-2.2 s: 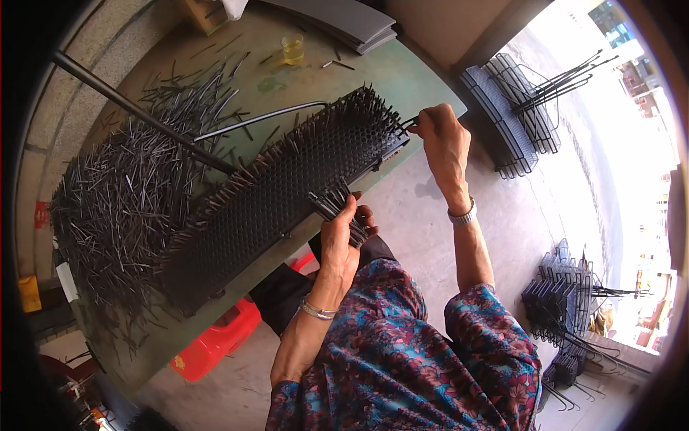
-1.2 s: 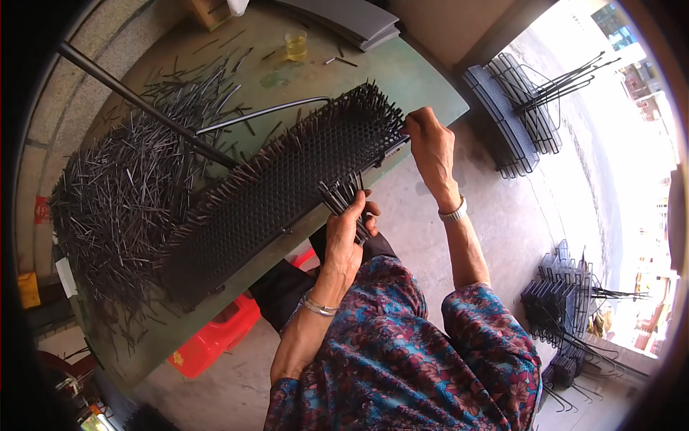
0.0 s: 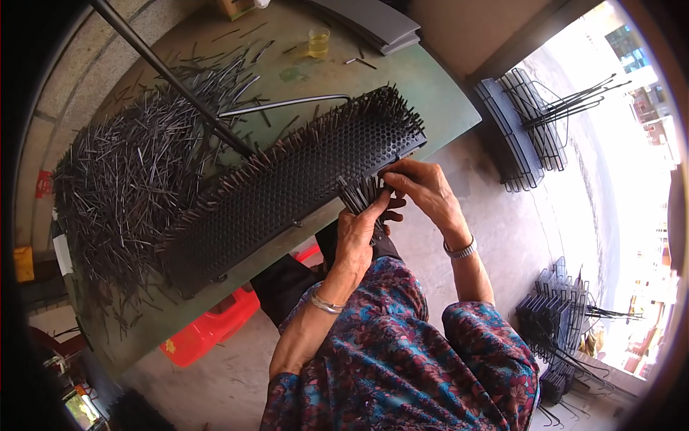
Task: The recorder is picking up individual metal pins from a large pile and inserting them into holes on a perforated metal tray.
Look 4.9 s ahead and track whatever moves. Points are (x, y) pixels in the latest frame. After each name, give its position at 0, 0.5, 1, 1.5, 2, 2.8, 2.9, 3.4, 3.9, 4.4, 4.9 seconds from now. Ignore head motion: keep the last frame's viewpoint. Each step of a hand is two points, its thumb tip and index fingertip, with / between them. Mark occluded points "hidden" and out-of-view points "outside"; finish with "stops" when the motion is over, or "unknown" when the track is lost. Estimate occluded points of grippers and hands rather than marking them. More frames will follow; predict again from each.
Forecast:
bundle of dark metal pins: (363, 199) (362, 198) (354, 195) (357, 197) (357, 196) (348, 193) (347, 193) (357, 193) (360, 187) (358, 186) (354, 190)
few dark metal pins: hidden (382, 181) (399, 129) hidden hidden hidden hidden hidden hidden hidden hidden
few dark metal pins: hidden hidden hidden hidden hidden hidden hidden hidden hidden (385, 189) (406, 123)
left hand: (388, 190)/(394, 192) (386, 191)/(390, 189) (374, 181)/(380, 181) (374, 186)/(382, 185) (371, 185)/(382, 187) (363, 182)/(374, 185) (361, 182)/(375, 187) (376, 183)/(384, 190) (382, 182)/(387, 185) (381, 179)/(382, 181) (369, 181)/(380, 184)
right hand: (390, 176)/(385, 176) (392, 172)/(386, 169) (418, 119)/(416, 113) (395, 97)/(395, 93) (390, 102)/(391, 96) (385, 122)/(387, 106) (377, 151)/(377, 137) (377, 171)/(378, 171) (386, 169)/(386, 170) (393, 168)/(392, 170) (421, 107)/(421, 106)

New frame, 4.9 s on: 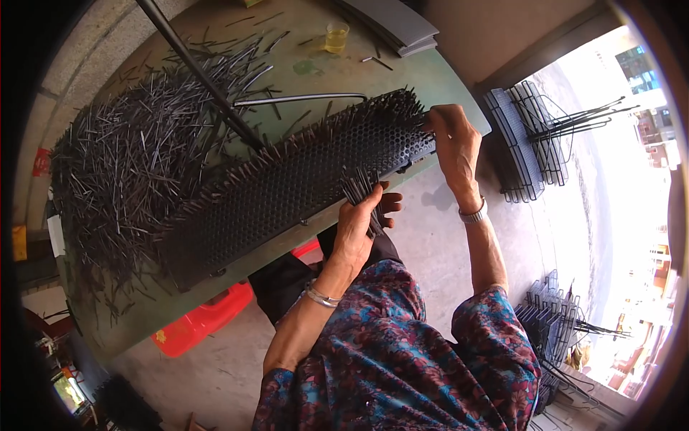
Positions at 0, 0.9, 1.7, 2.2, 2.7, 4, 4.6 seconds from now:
bundle of dark metal pins: (362, 192) (360, 195) (364, 195) (371, 198) (380, 201) (365, 196) (366, 195)
few dark metal pins: (420, 128) (408, 114) hidden hidden hidden hidden hidden
left hand: (378, 184)/(388, 187) (375, 190)/(386, 192) (385, 189)/(391, 189) (397, 196)/(400, 199) (403, 203)/(407, 207) (377, 186)/(390, 186) (378, 188)/(387, 189)
right hand: (436, 114)/(437, 113) (414, 117)/(413, 111) (388, 170)/(387, 155) (402, 184)/(400, 184) (411, 187)/(407, 186) (440, 129)/(439, 123) (430, 128)/(430, 122)

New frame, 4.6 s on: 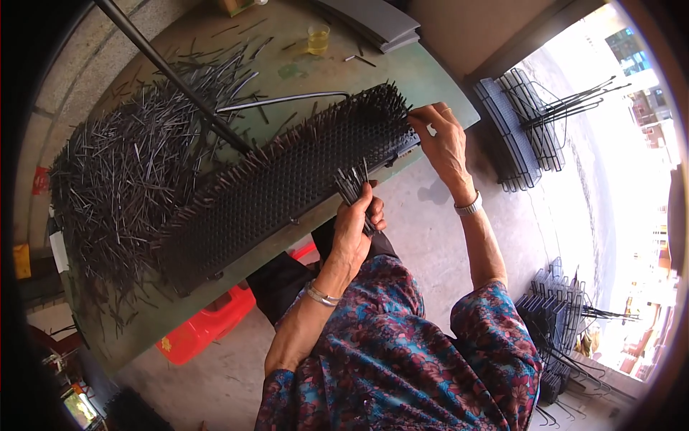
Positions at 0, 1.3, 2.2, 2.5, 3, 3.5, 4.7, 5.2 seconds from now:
bundle of dark metal pins: (355, 191) (355, 189) (365, 191) (367, 194) (374, 195) (365, 191) stops
few dark metal pins: hidden hidden hidden hidden (396, 188) (414, 142) hidden hidden
left hand: (367, 183)/(377, 184) (370, 184)/(379, 185) (384, 186)/(389, 188) (389, 189)/(393, 193) (398, 194)/(402, 194) (379, 179)/(389, 184) stops
right hand: (414, 119)/(414, 114) (414, 120)/(415, 114) (408, 124)/(413, 109) (389, 169)/(387, 165) (404, 174)/(399, 177) (438, 124)/(435, 119) (408, 117)/(407, 112) (409, 119)/(408, 112)

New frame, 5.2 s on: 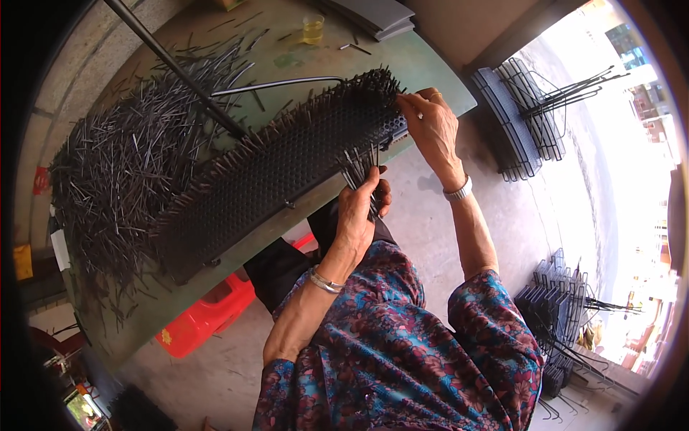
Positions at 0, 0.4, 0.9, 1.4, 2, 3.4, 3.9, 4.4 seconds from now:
bundle of dark metal pins: (361, 173) (362, 175) (366, 177) (354, 179) (354, 175) (362, 175) (362, 177) (343, 169)
few dark metal pins: hidden hidden (393, 169) (414, 109) (408, 107) hidden hidden hidden
few dark metal pins: hidden hidden hidden hidden hidden hidden (383, 170) (384, 151)
left hand: (376, 167)/(384, 171) (377, 168)/(387, 174) (386, 172)/(396, 180) (365, 166)/(376, 168) (365, 166)/(372, 170) (384, 169)/(392, 175) (381, 174)/(389, 185) (366, 159)/(375, 164)
right hand: (403, 103)/(402, 96) (385, 144)/(383, 141) (400, 153)/(397, 156) (436, 103)/(433, 98) (418, 111)/(414, 106) (388, 160)/(391, 163) (389, 159)/(385, 157) (400, 134)/(398, 135)

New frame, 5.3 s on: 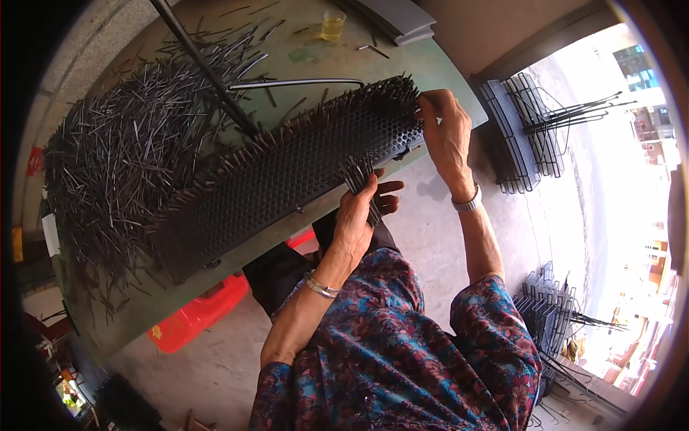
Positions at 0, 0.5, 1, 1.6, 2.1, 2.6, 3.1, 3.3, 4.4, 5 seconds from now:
few dark metal pins: hidden hidden hidden hidden (391, 168) (384, 169) (398, 104) hidden hidden hidden
right hand: (425, 100)/(426, 98) (417, 101)/(418, 96) (406, 107)/(406, 96) (378, 154)/(380, 148) (390, 148)/(387, 152) (396, 148)/(394, 150) (408, 90)/(408, 85) (408, 89)/(409, 85) (403, 90)/(400, 85) (397, 90)/(397, 83)

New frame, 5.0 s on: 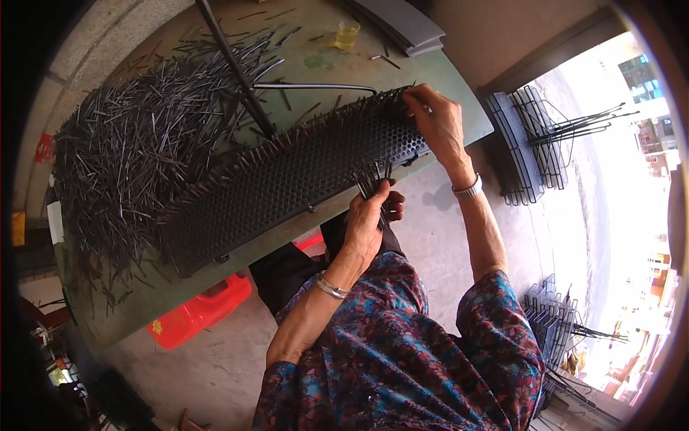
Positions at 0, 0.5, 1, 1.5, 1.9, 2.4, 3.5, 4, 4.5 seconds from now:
right hand: (408, 98)/(408, 91) (406, 103)/(405, 96) (407, 106)/(408, 98) (388, 154)/(389, 150) (395, 152)/(392, 155) (390, 161)/(388, 165) (414, 99)/(417, 96) (412, 103)/(415, 102) (401, 105)/(401, 102)

